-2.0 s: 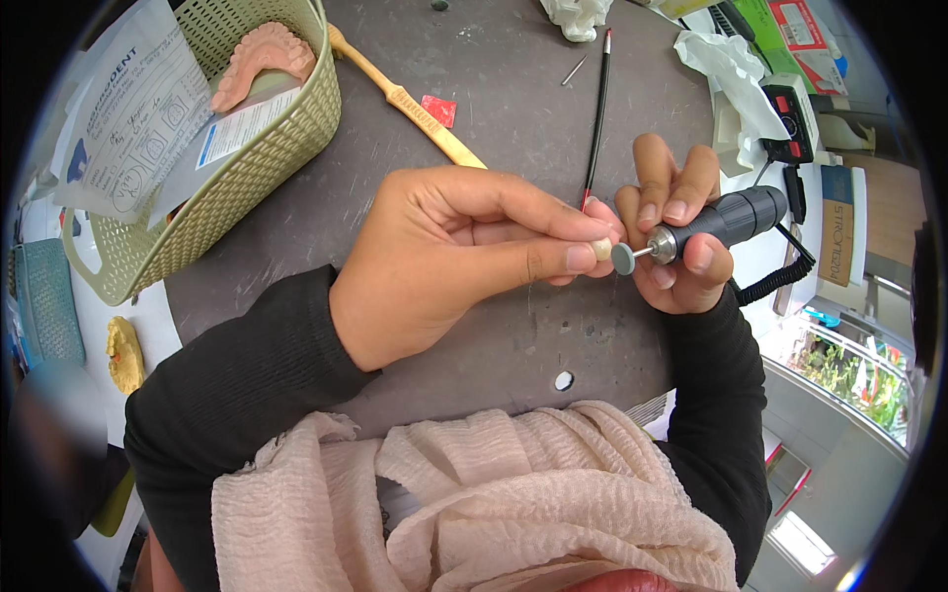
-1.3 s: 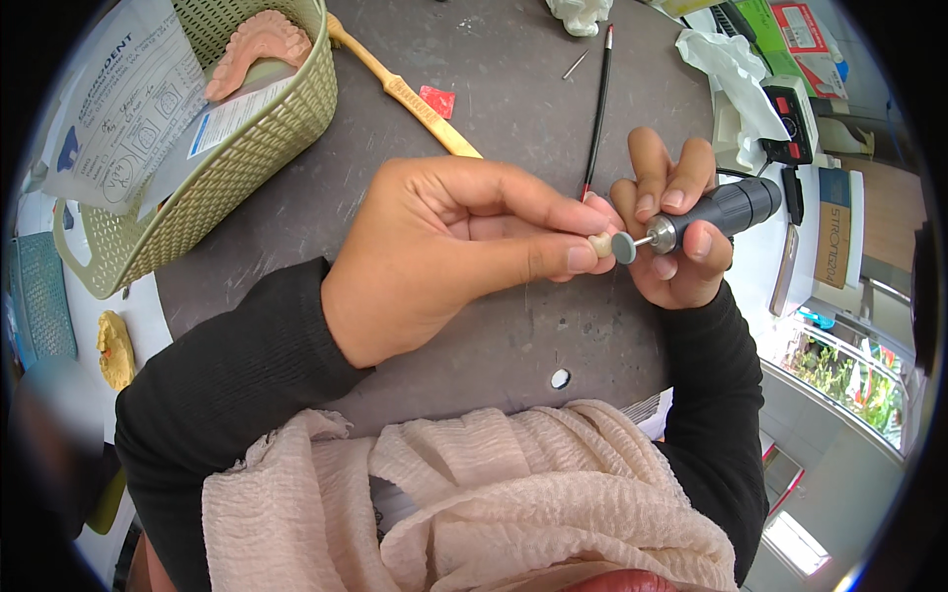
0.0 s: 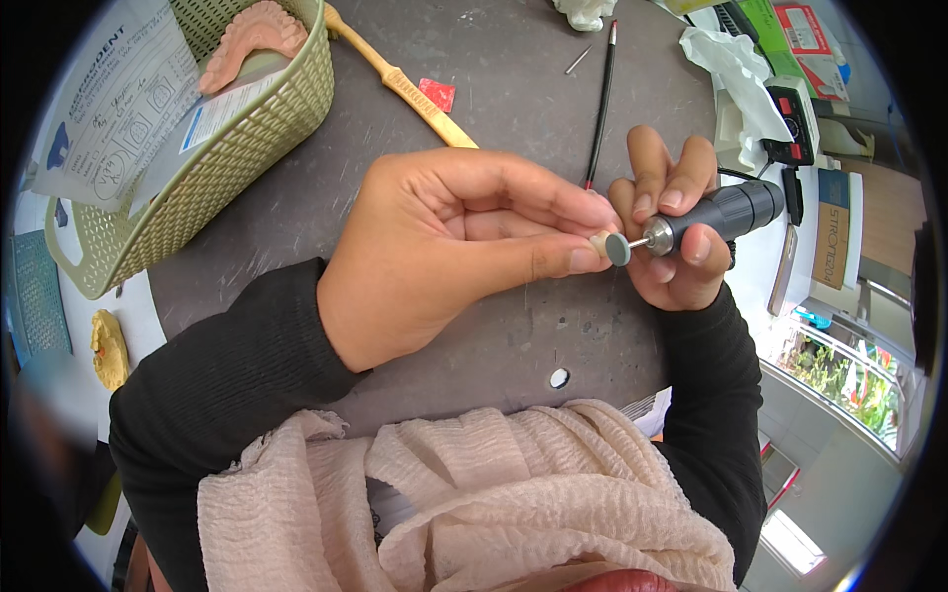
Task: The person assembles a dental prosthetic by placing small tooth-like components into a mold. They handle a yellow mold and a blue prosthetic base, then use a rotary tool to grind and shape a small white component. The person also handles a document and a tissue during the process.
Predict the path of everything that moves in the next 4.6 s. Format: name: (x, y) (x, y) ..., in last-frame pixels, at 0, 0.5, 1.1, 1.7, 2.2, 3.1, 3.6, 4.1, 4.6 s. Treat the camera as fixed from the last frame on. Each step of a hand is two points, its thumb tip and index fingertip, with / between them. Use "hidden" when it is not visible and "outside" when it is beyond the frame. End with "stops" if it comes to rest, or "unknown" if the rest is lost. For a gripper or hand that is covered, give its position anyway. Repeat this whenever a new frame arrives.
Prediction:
left hand: (568, 259)/(588, 215) (563, 256)/(588, 211) (568, 258)/(592, 212) (571, 254)/(602, 192) (564, 260)/(594, 202) (571, 255)/(603, 204) stops
right hand: (697, 244)/(675, 200) (689, 244)/(674, 195) (705, 243)/(682, 196) (719, 238)/(688, 190) (703, 253)/(680, 196) (708, 236)/(683, 191) (700, 247)/(676, 195) stops

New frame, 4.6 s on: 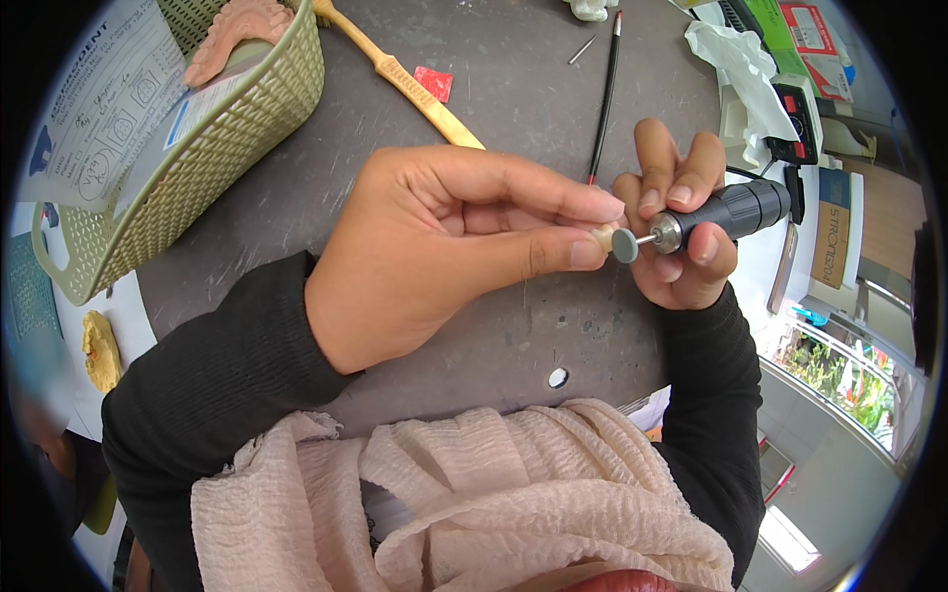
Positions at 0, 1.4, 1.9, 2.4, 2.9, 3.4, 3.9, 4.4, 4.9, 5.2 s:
small white dental crown: (603, 235) hidden (562, 183) (579, 206) (592, 220) (594, 232) (593, 236) (599, 238) stops
dark gray rotary tool with grinding disc: (717, 215) (751, 192) (737, 192) (731, 199) (726, 215) stops
left hand: (574, 259)/(603, 209) (556, 191)/(581, 168) (552, 198)/(578, 163) (563, 221)/(585, 182) (570, 232)/(594, 193) (568, 237)/(597, 210) (569, 243)/(596, 217) stops
right hand: (706, 247)/(683, 193) (709, 164)/(706, 156) (697, 171)/(694, 160) (713, 200)/(695, 170) (684, 237)/(684, 191) (677, 242)/(672, 191) (667, 247)/(669, 198) (683, 247)/(679, 191) (685, 247)/(680, 195) (691, 238)/(687, 189)

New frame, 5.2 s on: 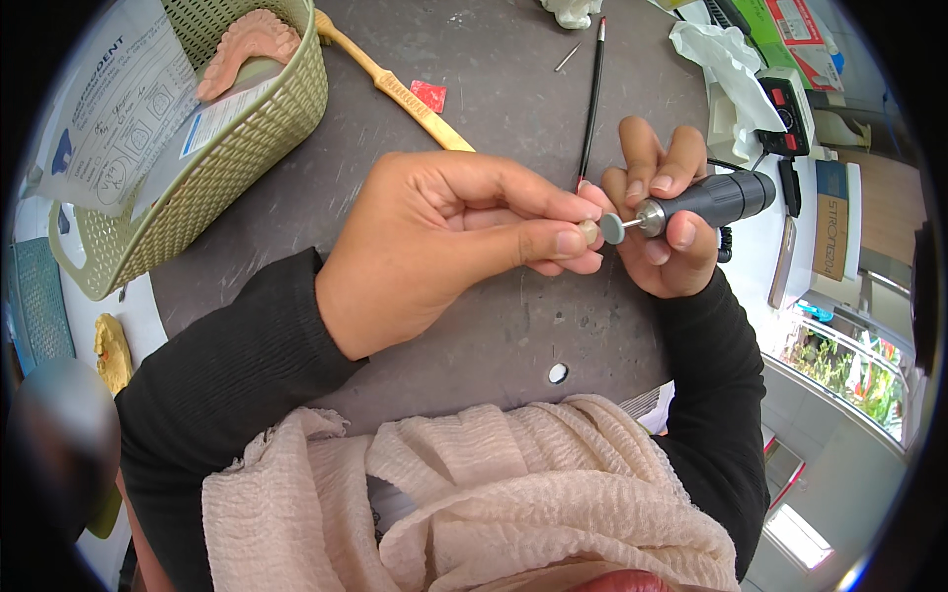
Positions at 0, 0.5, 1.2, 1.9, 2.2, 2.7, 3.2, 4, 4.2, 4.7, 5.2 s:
right hand: (674, 226)/(668, 181) (664, 245)/(665, 195) (677, 226)/(671, 184) (666, 253)/(666, 196) (676, 252)/(676, 194) (673, 251)/(669, 193) (681, 246)/(673, 188) (671, 244)/(670, 186) (673, 246)/(671, 192) (669, 243)/(670, 192) (683, 213)/(679, 172)

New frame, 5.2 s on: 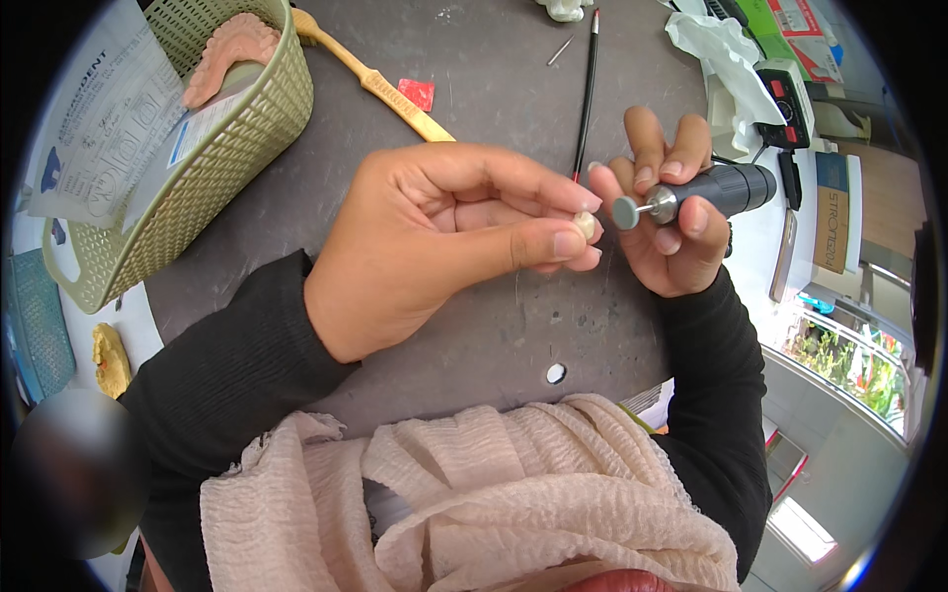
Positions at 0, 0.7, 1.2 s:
small white dental crown: (584, 225) (576, 188) (580, 203)
left hand: (556, 242)/(578, 205) (549, 215)/(583, 174) (550, 212)/(583, 179)

